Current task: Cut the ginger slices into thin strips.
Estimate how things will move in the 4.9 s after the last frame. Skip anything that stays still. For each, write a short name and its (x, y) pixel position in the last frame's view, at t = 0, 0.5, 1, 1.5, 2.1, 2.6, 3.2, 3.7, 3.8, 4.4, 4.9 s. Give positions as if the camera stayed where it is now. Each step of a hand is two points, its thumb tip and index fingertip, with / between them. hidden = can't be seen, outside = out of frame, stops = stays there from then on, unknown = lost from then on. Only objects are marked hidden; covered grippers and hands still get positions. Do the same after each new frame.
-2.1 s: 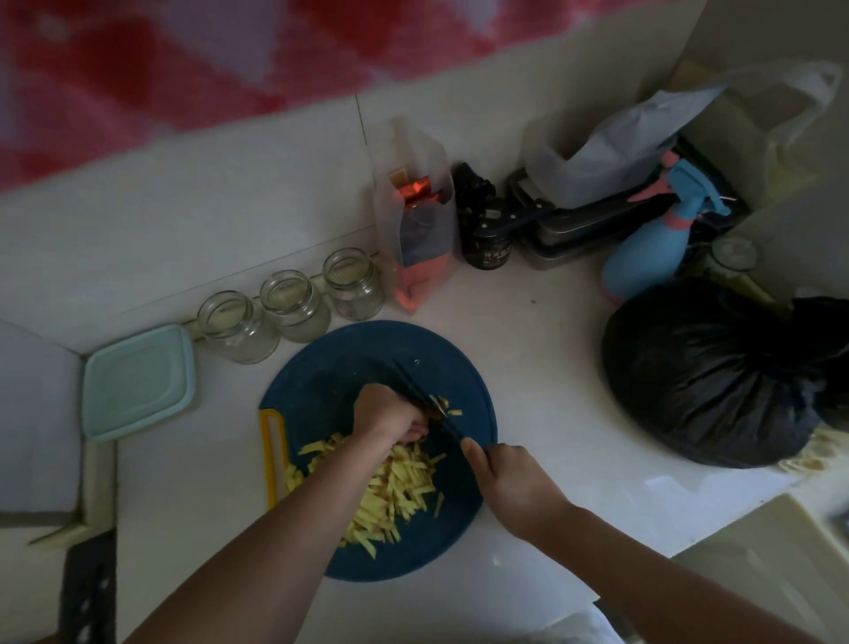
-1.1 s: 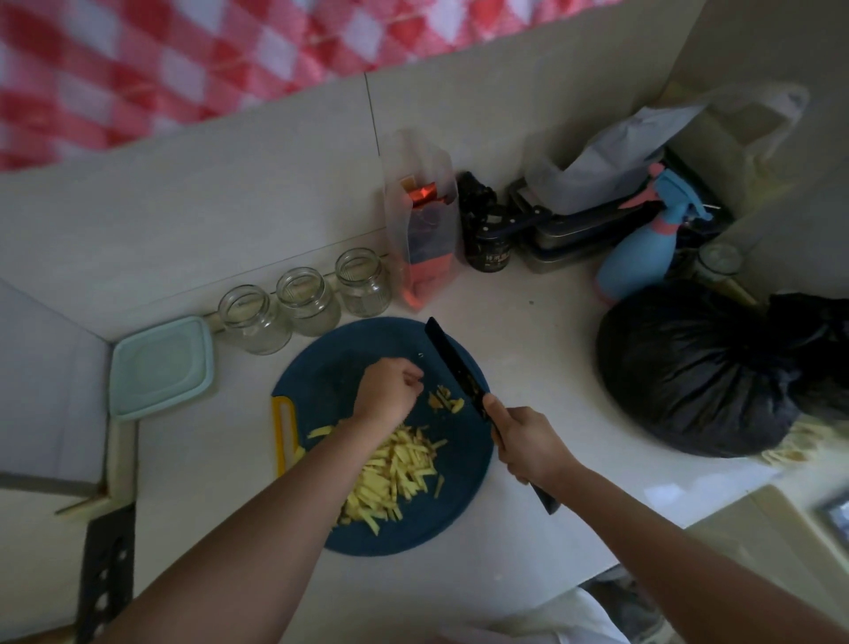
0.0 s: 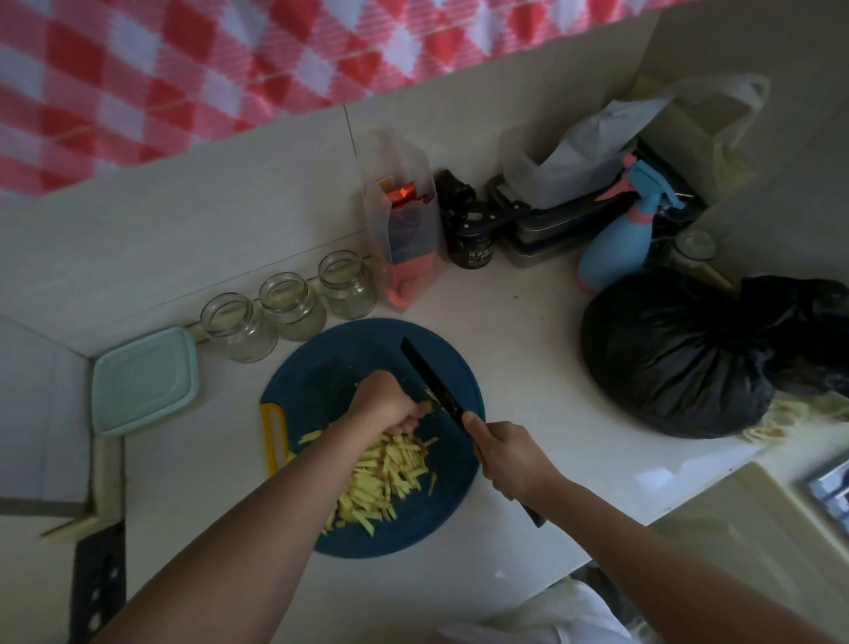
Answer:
black kitchen knife: (463, 421) (450, 419) (447, 421) (459, 428) (454, 424) (449, 425) (474, 431) (520, 425) (526, 407) (444, 441) (431, 414)
left hand: (427, 411)/(413, 420) (417, 410)/(416, 420) (417, 411)/(419, 419) (421, 411)/(422, 413) (418, 410)/(419, 409) (406, 413)/(412, 419) (411, 426)/(415, 363) (404, 435)/(385, 390) (385, 409)/(380, 388) (323, 428)/(304, 404) (311, 437)/(308, 411)
right hand: (464, 410)/(478, 457) (456, 417)/(474, 467) (452, 426)/(475, 473) (460, 415)/(478, 462) (452, 413)/(470, 458) (455, 427)/(466, 475) (453, 433)/(483, 432) (516, 436)/(539, 439) (521, 407)/(556, 444) (444, 445)/(468, 473) (436, 414)/(473, 440)

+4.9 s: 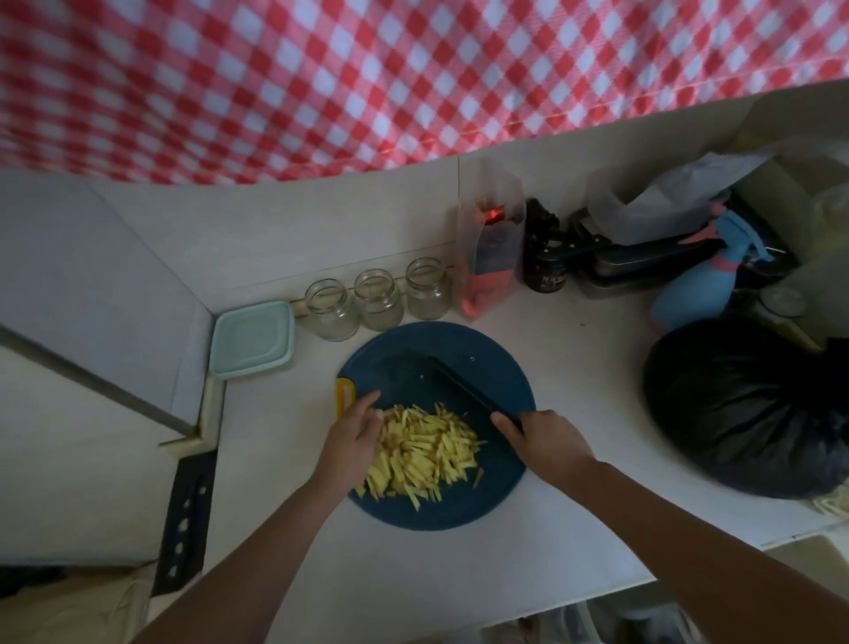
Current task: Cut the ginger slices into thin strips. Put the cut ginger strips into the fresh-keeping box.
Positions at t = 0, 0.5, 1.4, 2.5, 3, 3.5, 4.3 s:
black kitchen knife: (491, 409) (515, 396) (566, 386) (575, 396) stops
clear plastic food box: (253, 343) (253, 343) (253, 343) (255, 340) (281, 345) (382, 389) (432, 385)
mint green box lid: (252, 339) (252, 339) (252, 339) (256, 336) (273, 340) (363, 389) (410, 382)
left hand: (380, 410)/(380, 389) (336, 399)/(336, 379) (348, 430)/(357, 425) (259, 387)/(259, 362) (279, 373)/(276, 367) (362, 358)/(361, 356) (424, 420)/(402, 417)
right hand: (493, 413)/(523, 445) (510, 409)/(532, 417) (553, 396)/(575, 398) (502, 405)/(493, 402) (408, 398)/(423, 371) (374, 389)/(385, 344) (427, 364)/(396, 381)

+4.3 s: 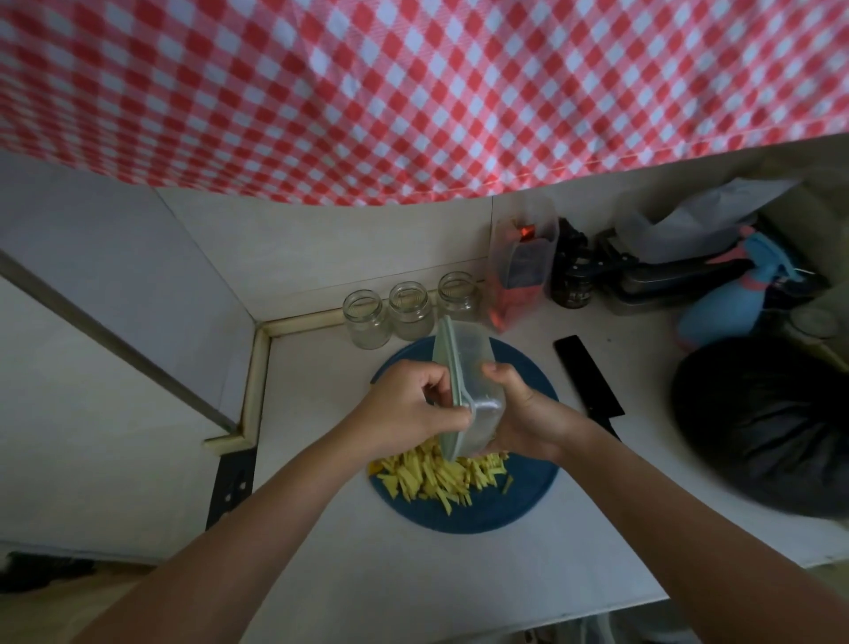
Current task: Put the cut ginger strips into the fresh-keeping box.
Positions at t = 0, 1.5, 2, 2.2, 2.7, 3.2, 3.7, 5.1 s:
round blue cutting board with yellow handle: (466, 433) (466, 433) (466, 433) (466, 433) (468, 434) (474, 437) (474, 440) (371, 381)
pile of yellow ginger strips: (440, 470) (440, 470) (440, 470) (440, 470) (448, 459) (455, 465) (464, 467) (401, 401)
clear plastic food box: (476, 389) (447, 389) (515, 414) (550, 414) (560, 412) (568, 412) (581, 425) (532, 461)
mint green box lid: (450, 388) (292, 451) stops
left hand: (471, 421)/(452, 417) (407, 400)/(414, 409) (441, 389)/(446, 396) (394, 393)/(383, 412) (387, 412)/(389, 433) (395, 410)/(394, 436) (414, 411)/(417, 427) (336, 397)/(369, 426)
right hand: (475, 369)/(437, 386) (488, 364)/(435, 374) (547, 398)/(543, 408) (567, 411)/(572, 423) (576, 429)/(575, 436) (579, 429)/(581, 432) (581, 428)/(597, 435) (513, 365)/(515, 366)

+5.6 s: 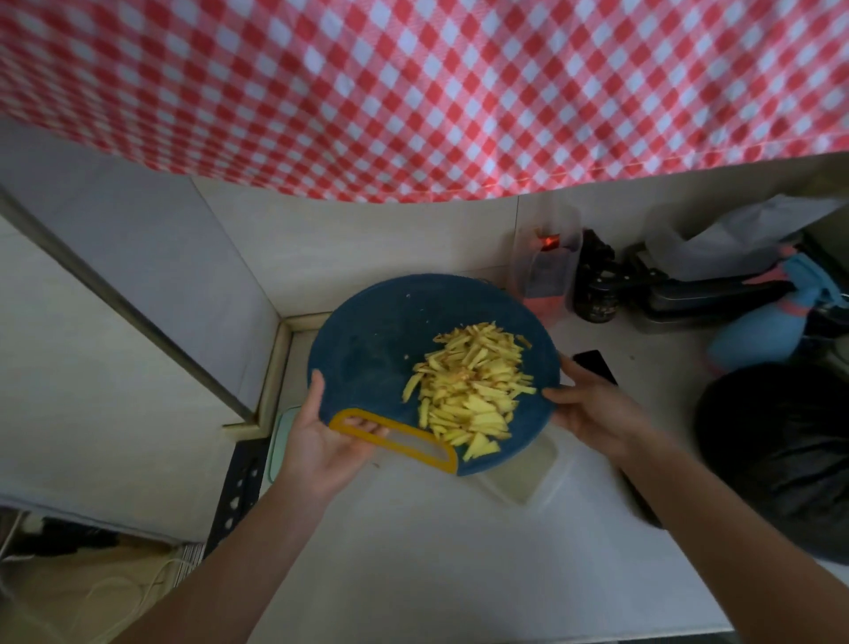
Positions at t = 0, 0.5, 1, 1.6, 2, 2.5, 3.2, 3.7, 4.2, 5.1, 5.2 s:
black kitchen knife: (624, 432) (624, 432) (632, 443) (574, 456) (495, 484) (535, 495) (565, 496) (603, 498) (533, 467) (545, 500) (548, 497)
round blue cutting board with yellow handle: (432, 372) (438, 395) (401, 391) (421, 396) (423, 391) (424, 403) (414, 398) (396, 399) (415, 403) (408, 407) (410, 409)
pile of yellow ginger strips: (471, 386) (487, 415) (457, 402) (476, 411) (480, 403) (484, 406) (474, 400) (455, 396) (477, 399) (468, 402) (469, 402)
left hand: (330, 367)/(381, 372) (357, 386)/(383, 385) (330, 388)/(351, 378) (347, 390)/(372, 386) (344, 382)/(374, 377) (347, 394)/(377, 387) (340, 397)/(370, 390) (322, 396)/(350, 393) (339, 393)/(369, 388) (332, 400)/(358, 395) (333, 402)/(362, 393)
right hand: (539, 395)/(536, 346) (575, 407)/(565, 391) (619, 463)/(644, 446) (592, 477)/(591, 490) (511, 493)/(510, 488) (556, 510)/(555, 506) (585, 506)/(587, 508) (623, 511)/(625, 514) (552, 477)/(554, 486) (563, 508)/(568, 520) (567, 505)/(572, 517)

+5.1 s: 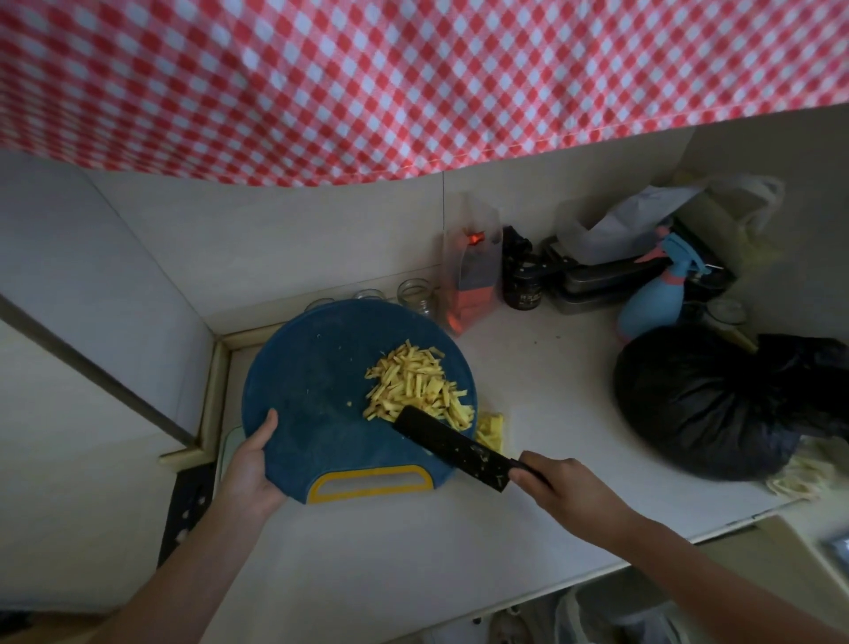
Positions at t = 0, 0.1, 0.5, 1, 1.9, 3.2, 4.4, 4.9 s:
black kitchen knife: (495, 470) (498, 467) (530, 458) (567, 443) (453, 462) (553, 460) (462, 476) (498, 470)
round blue cutting board with yellow handle: (359, 400) (361, 401) (353, 405) (348, 404) (357, 401) (332, 416) (355, 433) (344, 434)
pile of yellow ginger strips: (415, 386) (416, 387) (406, 387) (406, 387) (421, 385) (398, 395) (440, 412) (443, 410)
left hand: (281, 406)/(308, 397) (283, 408)/(312, 395) (276, 415)/(305, 406) (273, 411)/(300, 404) (280, 410)/(305, 399) (256, 426)/(280, 415) (271, 442)/(298, 431) (261, 445)/(285, 428)
right hand: (510, 472)/(516, 484) (514, 469)/(519, 481) (545, 461)/(554, 476) (580, 450)/(592, 467) (465, 466)/(469, 467) (573, 470)/(577, 473) (473, 484)/(481, 482) (510, 474)/(512, 469)

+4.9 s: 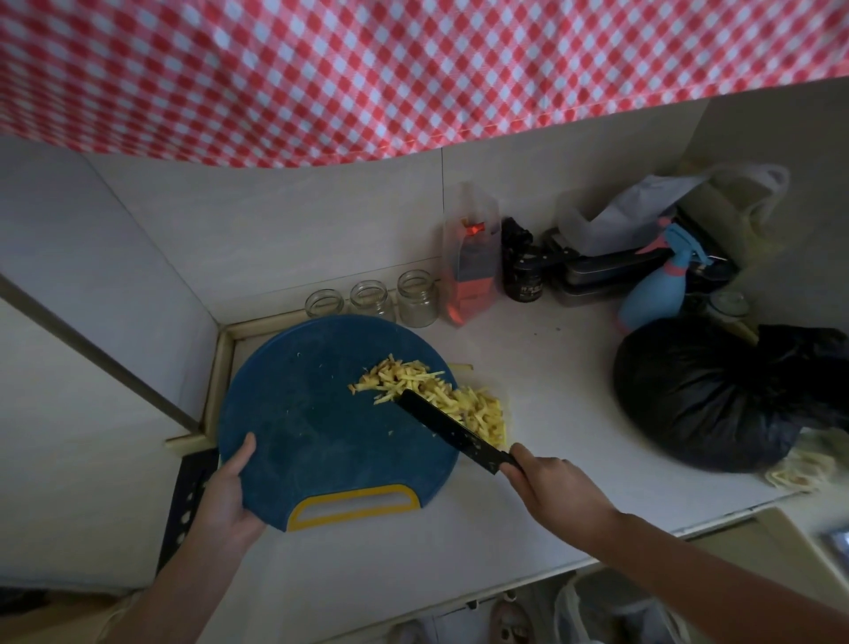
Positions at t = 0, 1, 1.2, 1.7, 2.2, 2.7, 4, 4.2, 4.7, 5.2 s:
black kitchen knife: (491, 458) (447, 424) (386, 430) (440, 449) (469, 453) (506, 450) (428, 446) (434, 457) (456, 470) (407, 434)
round blue cutting board with yellow handle: (340, 421) (339, 415) (345, 417) (341, 428) (342, 422) (334, 423) (334, 425) (335, 428) (318, 414) (311, 386)
pile of yellow ginger strips: (438, 398) (440, 393) (437, 394) (461, 407) (464, 403) (465, 403) (479, 411) stops
left hand: (258, 430)/(282, 415) (257, 424)/(284, 412) (261, 427)/(288, 412) (255, 435)/(283, 424) (256, 428)/(286, 418) (250, 428)/(278, 419) (249, 418)/(278, 409) (251, 421)/(282, 413) (241, 385)/(271, 384) (228, 363)/(255, 362)
right hand: (502, 462)/(506, 458) (454, 430)/(459, 440) (392, 432)/(403, 439) (447, 452)/(455, 457) (477, 461)/(487, 467) (532, 466)/(518, 455) (431, 450)/(429, 473) (438, 461)/(434, 483) (464, 478)/(455, 503) (413, 437)/(405, 460)

